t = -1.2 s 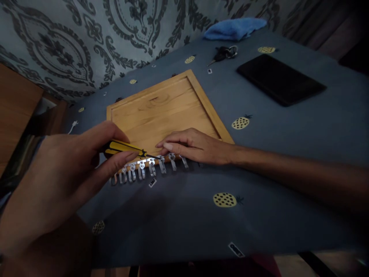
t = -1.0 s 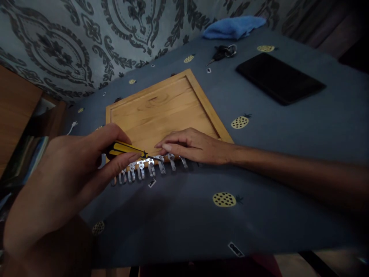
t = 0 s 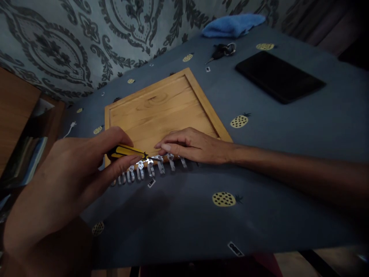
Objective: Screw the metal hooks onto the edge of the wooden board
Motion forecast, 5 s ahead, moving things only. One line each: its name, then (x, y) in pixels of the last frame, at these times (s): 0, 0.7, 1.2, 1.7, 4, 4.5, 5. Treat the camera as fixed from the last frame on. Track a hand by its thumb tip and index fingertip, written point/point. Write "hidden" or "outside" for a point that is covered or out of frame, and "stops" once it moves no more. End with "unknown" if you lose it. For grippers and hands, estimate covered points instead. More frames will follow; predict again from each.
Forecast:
yellow and black screwdriver: (133, 152) (136, 154) (126, 154) (115, 154) (119, 152) (110, 153) (119, 151)
left hand: (134, 159)/(127, 154) (141, 160)/(134, 158) unknown
right hand: (158, 149)/(162, 159) (158, 149)/(162, 159) (158, 149)/(158, 156) (145, 150)/(150, 159) (144, 154)/(151, 162) stops

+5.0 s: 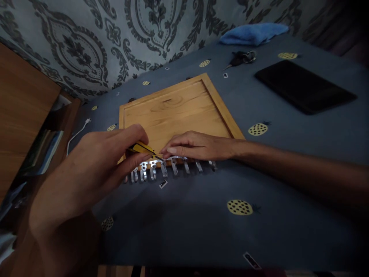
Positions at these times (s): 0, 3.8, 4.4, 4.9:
left hand: (152, 153)/(142, 155) (148, 153)/(146, 155) (140, 155)/(140, 150) unknown

